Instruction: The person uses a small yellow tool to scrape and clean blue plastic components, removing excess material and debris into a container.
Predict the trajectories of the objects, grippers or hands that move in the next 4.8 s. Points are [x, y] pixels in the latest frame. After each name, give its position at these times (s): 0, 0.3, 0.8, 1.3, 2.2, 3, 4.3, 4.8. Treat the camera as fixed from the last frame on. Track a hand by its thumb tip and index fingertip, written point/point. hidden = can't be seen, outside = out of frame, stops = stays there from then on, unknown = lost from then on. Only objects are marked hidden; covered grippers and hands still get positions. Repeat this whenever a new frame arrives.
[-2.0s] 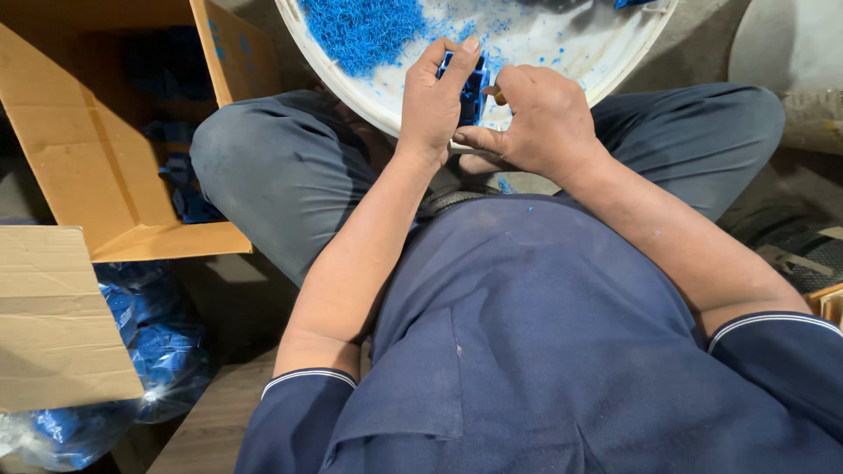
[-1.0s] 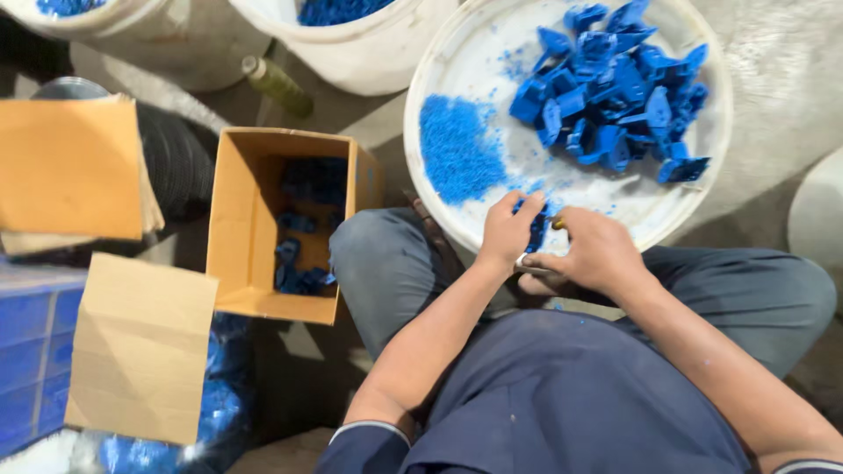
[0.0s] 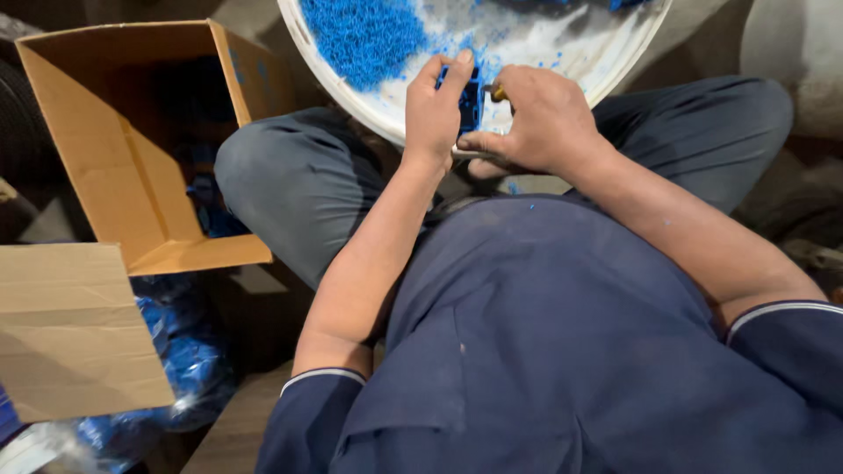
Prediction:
small yellow utility knife: [497, 91] [500, 95] [503, 119] [502, 113] [513, 104] [520, 73] [513, 97] [506, 122]
left hand: [466, 57]/[470, 79] [469, 53]/[471, 78] [471, 55]/[472, 80] [466, 58]/[472, 78] [443, 68]/[451, 73] [451, 53]/[464, 66] [454, 60]/[455, 83] [481, 69]/[469, 89]
right hand: [465, 143]/[499, 96] [469, 145]/[506, 102] [471, 147]/[515, 124] [468, 152]/[512, 123] [480, 124]/[512, 114] [527, 71]/[527, 76] [476, 136]/[506, 97] [475, 155]/[516, 126]

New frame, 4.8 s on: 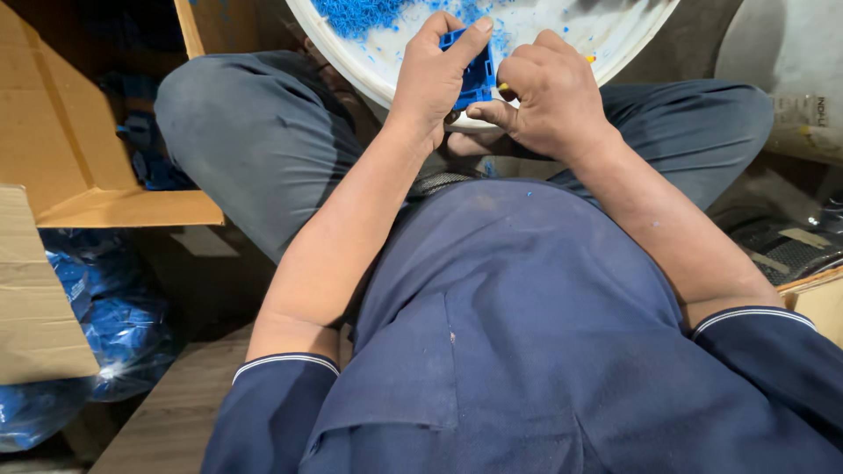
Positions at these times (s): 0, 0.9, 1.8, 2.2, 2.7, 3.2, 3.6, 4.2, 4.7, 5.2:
blue plastic housing: [474, 71] [511, 84] [492, 87] [485, 87] [488, 89] [500, 111] [489, 112] [491, 116] stops
small yellow utility knife: [504, 88] [541, 78] [521, 83] [513, 77] [518, 83] [524, 104] [514, 104] [519, 107] stops
left hand: [486, 25]/[470, 46] [494, 90]/[493, 79] [498, 295]/[521, 279] [523, 341]/[548, 331] [526, 329]/[546, 309] [429, 75]/[421, 63] [425, 88]/[418, 80] [430, 93]/[422, 84] [432, 101]/[423, 91] [433, 103]/[423, 93]
right hand: [468, 120]/[515, 94] [512, 98]/[527, 76] [497, 93]/[511, 83] [491, 92]/[504, 82] [495, 92]/[509, 83] [503, 112]/[516, 102] [494, 115]/[508, 104] [495, 117]/[509, 106] stops

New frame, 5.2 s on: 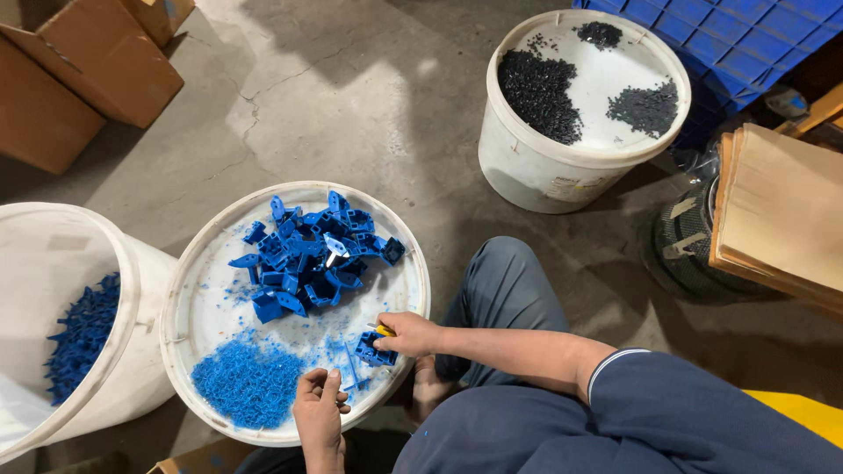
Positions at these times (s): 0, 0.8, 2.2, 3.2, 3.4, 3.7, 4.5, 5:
blue plastic housing: [375, 349] [373, 321] [326, 347] [330, 345] [333, 343] [332, 345] [329, 345] [331, 317]
small yellow utility knife: [385, 330] [389, 305] [356, 339] [356, 346] [349, 344] [349, 339] [357, 339] [355, 326]
left hand: [336, 372]/[330, 372] [338, 351]/[333, 350] [306, 343]/[305, 353] [310, 342]/[308, 350] [312, 336]/[315, 346] [309, 337]/[312, 350] [306, 338]/[308, 353] [323, 312]/[314, 302]
right hand: [378, 347]/[381, 333] [368, 324]/[362, 315] [367, 341]/[356, 337] [376, 352]/[356, 343] [364, 348]/[348, 340] [361, 342]/[348, 334] [364, 345]/[361, 338] [366, 331]/[353, 325]

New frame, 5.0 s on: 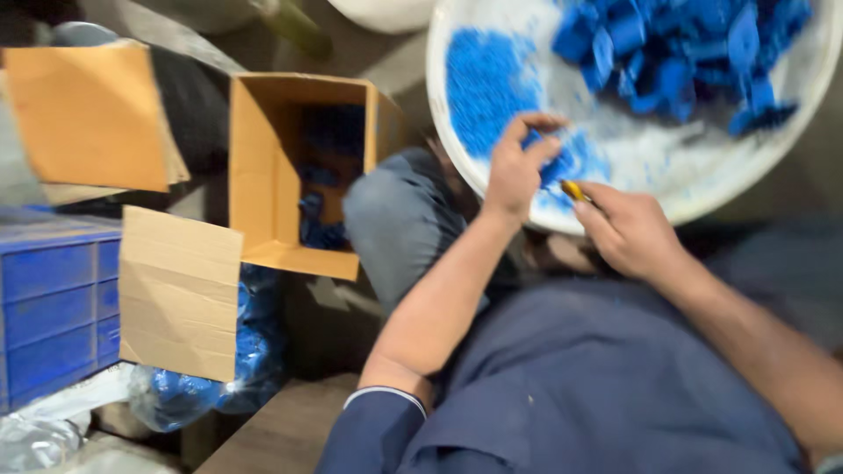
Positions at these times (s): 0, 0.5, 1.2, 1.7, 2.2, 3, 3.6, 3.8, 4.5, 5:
blue plastic housing: [556, 155] [541, 171] [544, 185] [533, 184] [530, 182] [528, 191] [523, 196] [522, 197] [499, 203] [529, 181]
small yellow utility knife: [573, 191] [578, 199] [545, 212] [556, 211] [562, 204] [554, 215] [595, 209] [582, 202] [581, 196] [572, 195]
left hand: [554, 143]/[557, 124] [540, 145]/[533, 156] [533, 162]/[523, 170] [528, 163]/[519, 171] [521, 158]/[516, 168] [522, 165]/[513, 175] [515, 204]/[507, 192] [518, 182]/[515, 187] [508, 210]/[508, 179] [545, 221]/[542, 149]
right hand: [580, 207]/[571, 186] [592, 218]/[585, 206] [555, 227]/[550, 219] [567, 228]/[558, 211] [563, 226]/[573, 216] [562, 229]/[562, 220] [598, 228]/[603, 220] [583, 222]/[585, 221] [578, 215]/[567, 209] [592, 222]/[590, 215]

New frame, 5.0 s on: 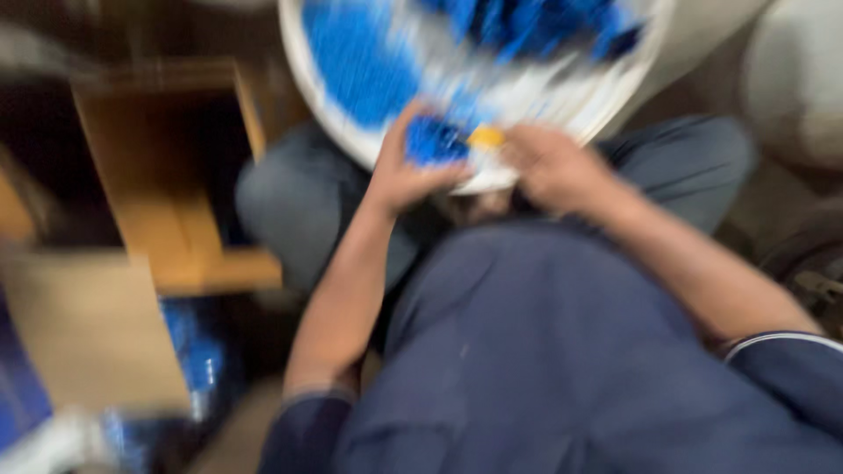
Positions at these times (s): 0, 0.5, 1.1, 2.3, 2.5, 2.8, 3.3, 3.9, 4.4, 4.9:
blue plastic housing: [436, 141] [437, 175] [433, 165] [431, 156] [425, 155] [434, 161] stops
small yellow utility knife: [485, 137] [467, 182] [458, 173] [451, 152] [462, 144] [470, 160] [465, 162] [462, 162] [471, 150] [461, 159]
left hand: [466, 174]/[435, 105] [460, 209]/[446, 157] [460, 193]/[447, 147] [472, 163]/[432, 133] [467, 166]/[433, 132] [471, 183]/[442, 140] [468, 186]/[441, 143] [467, 182]/[441, 142] [465, 172]/[436, 135] [460, 169]/[432, 134]
right hand: [511, 157]/[509, 150] [478, 188]/[477, 171] [468, 181]/[470, 163] [472, 161]/[458, 148] [473, 152]/[469, 152] [482, 164]/[480, 159] [473, 169]/[473, 158] [473, 167]/[468, 156] [478, 151]/[479, 152] [466, 158]/[472, 157]

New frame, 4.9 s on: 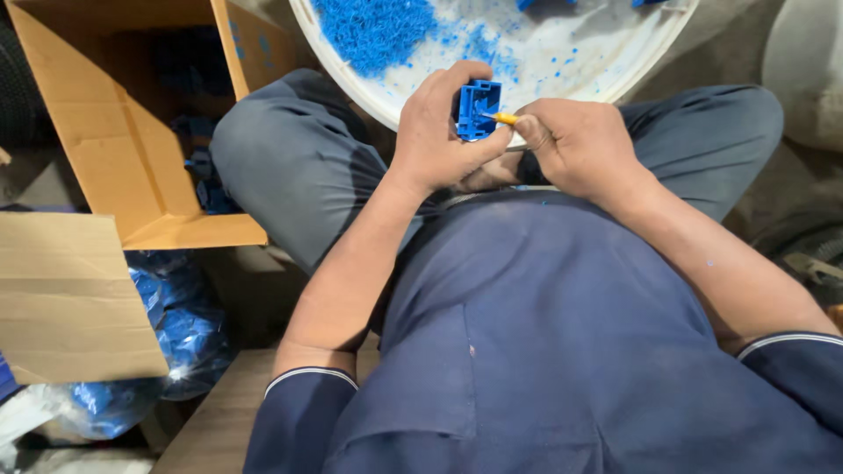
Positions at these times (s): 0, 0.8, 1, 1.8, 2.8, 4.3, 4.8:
left hand: [504, 130]/[486, 78] [501, 138]/[487, 84] [502, 137]/[488, 85] [501, 137]/[490, 82] [512, 131]/[483, 86] [520, 133]/[491, 83] [520, 140]/[493, 89]
right hand: [517, 119]/[519, 121] [516, 117]/[523, 118] [514, 117]/[521, 119] [514, 117]/[522, 120] [522, 124]/[503, 88] [526, 114]/[522, 109] [530, 126]/[519, 110]

